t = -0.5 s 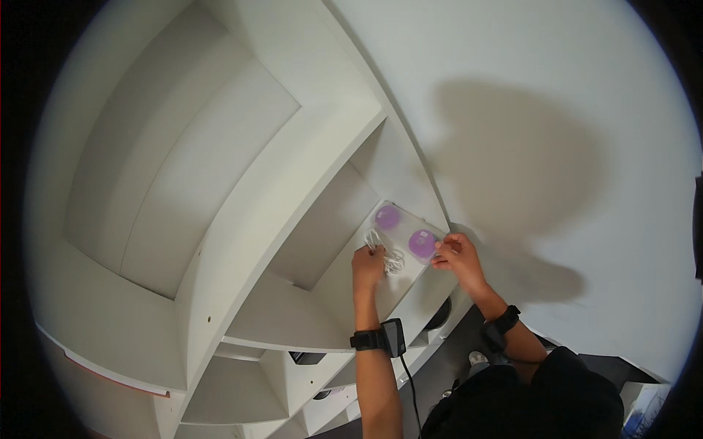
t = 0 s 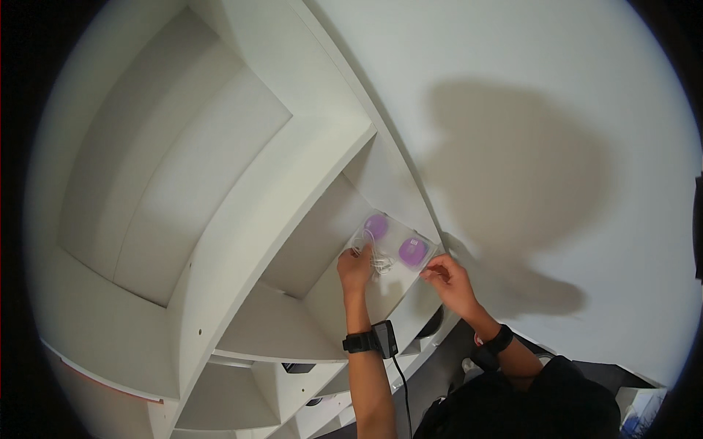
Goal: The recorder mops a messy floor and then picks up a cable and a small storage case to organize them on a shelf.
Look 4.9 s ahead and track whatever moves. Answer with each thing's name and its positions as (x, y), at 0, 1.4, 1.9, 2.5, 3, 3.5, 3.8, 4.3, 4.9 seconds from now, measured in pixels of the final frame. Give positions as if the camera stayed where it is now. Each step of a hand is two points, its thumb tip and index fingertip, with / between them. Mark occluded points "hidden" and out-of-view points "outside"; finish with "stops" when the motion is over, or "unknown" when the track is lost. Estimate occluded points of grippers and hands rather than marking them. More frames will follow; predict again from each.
left hand: (368, 246)/(364, 256) (416, 356)/(412, 347) outside outside outside outside outside outside outside
right hand: (430, 273)/(432, 266) (442, 331)/(437, 331) (471, 428)/(473, 426) outside outside outside outside outside outside

